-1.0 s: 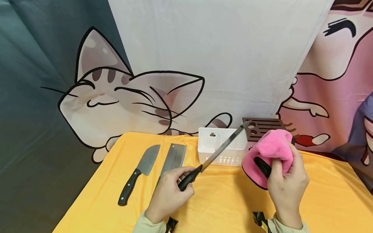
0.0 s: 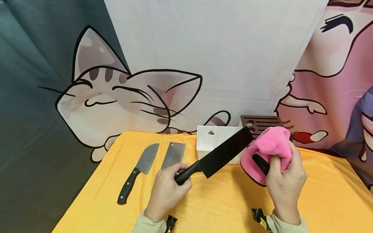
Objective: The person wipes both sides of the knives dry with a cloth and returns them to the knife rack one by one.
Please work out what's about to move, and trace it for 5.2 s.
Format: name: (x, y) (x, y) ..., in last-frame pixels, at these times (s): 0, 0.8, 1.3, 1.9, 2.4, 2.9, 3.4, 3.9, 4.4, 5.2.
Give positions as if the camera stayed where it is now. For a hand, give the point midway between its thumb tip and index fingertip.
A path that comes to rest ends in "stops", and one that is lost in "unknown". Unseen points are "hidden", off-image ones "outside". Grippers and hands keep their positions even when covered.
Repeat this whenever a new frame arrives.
black cleaver: (214, 161) (211, 157) (207, 140) (218, 113) (225, 110) (233, 100) (245, 97) (256, 104) (255, 107) (259, 108)
left hand: (188, 175) (187, 169) (180, 146) (194, 112) (205, 103) (217, 80) (241, 64) (260, 69) (258, 79) (263, 96)

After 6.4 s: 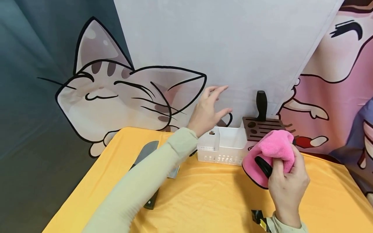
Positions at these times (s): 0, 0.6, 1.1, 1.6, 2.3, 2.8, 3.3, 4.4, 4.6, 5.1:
steel santoku knife with black riveted handle: (140, 161) (140, 161) (140, 161) (140, 161) (142, 163) (142, 161) (142, 157) (172, 139) (179, 140) (193, 143)
pink cloth: (269, 156) (268, 156) (267, 155) (266, 155) (266, 156) (266, 156) (266, 156) (258, 156) (254, 156) (244, 158)
left hand: (230, 98) (173, 120) (142, 153) (127, 176) (127, 182) (124, 178) (123, 172) (150, 155) (157, 156) (173, 158)
right hand: (284, 149) (283, 149) (281, 149) (279, 149) (281, 149) (281, 149) (281, 149) (269, 150) (265, 150) (253, 154)

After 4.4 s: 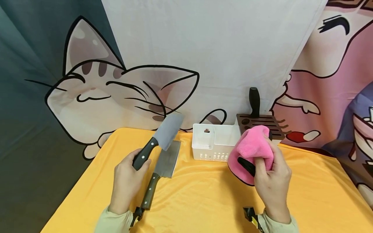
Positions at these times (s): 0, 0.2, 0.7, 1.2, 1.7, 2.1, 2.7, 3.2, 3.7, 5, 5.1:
steel santoku knife with black riveted handle: (159, 138) (165, 139) (183, 142) (197, 145) (201, 147) (202, 149) (206, 152) (207, 156) (211, 158) (205, 154) (205, 153)
pink cloth: (251, 152) (247, 153) (238, 155) (228, 158) (217, 161) (210, 162) (208, 162) (216, 161) (227, 158) stops
left hand: (144, 155) (151, 156) (168, 158) (181, 161) (185, 164) (187, 166) (189, 169) (190, 171) (190, 174) (185, 168) (184, 168)
right hand: (262, 146) (258, 146) (246, 151) (234, 154) (221, 160) (213, 164) (214, 163) (222, 157) (234, 152) (238, 154) (236, 155)

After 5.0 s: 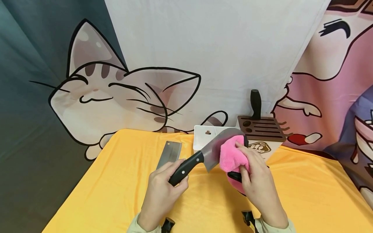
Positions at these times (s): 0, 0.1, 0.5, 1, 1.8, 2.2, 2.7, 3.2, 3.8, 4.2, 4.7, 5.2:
steel santoku knife with black riveted handle: (207, 155) (206, 154) (203, 151) (204, 151) (206, 153) (208, 154) (213, 160) (216, 162) (215, 159) (211, 155) (207, 151) (205, 150)
pink cloth: (233, 159) (231, 160) (224, 163) (220, 166) (214, 168) (217, 166) (228, 162) (240, 160) (250, 157) (243, 157) (229, 161) (221, 168)
left hand: (186, 169) (186, 169) (184, 168) (185, 167) (190, 171) (191, 171) (192, 175) (193, 176) (192, 173) (189, 170) (186, 167) (186, 166)
right hand: (240, 155) (238, 156) (230, 162) (225, 164) (221, 165) (223, 163) (234, 156) (252, 150) (262, 150) (251, 153) (236, 159) (227, 166)

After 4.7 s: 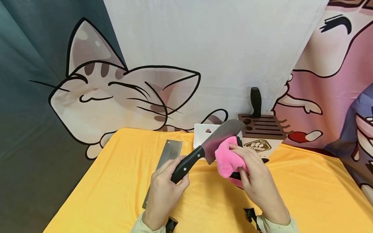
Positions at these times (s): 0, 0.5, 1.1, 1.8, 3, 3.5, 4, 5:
steel santoku knife with black riveted handle: (207, 149) (205, 148) (201, 147) (201, 149) (203, 148) (204, 151) (208, 151) (212, 160)
pink cloth: (229, 159) (221, 166) (223, 169) (236, 158) (230, 157) (222, 160) (208, 166) (216, 161)
left hand: (186, 166) (186, 164) (183, 163) (183, 164) (194, 176) (198, 178) (197, 182) (203, 184)
right hand: (236, 157) (227, 164) (230, 166) (243, 154) (237, 155) (229, 160) (219, 168) (225, 160)

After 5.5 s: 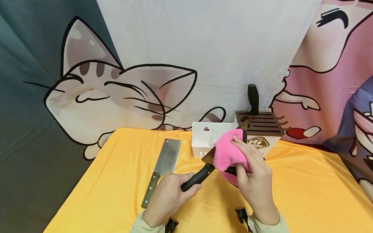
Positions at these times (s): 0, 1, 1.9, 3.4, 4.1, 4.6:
steel santoku knife with black riveted handle: (213, 160) (212, 158) (205, 153) (209, 155) (211, 160) (215, 162)
pink cloth: (229, 153) (242, 151) (221, 157) (212, 163) (221, 159) (235, 155)
left hand: (200, 188) (200, 185) (196, 177) (198, 185) (199, 189) (200, 191)
right hand: (237, 151) (251, 146) (230, 157) (220, 163) (229, 156) (244, 149)

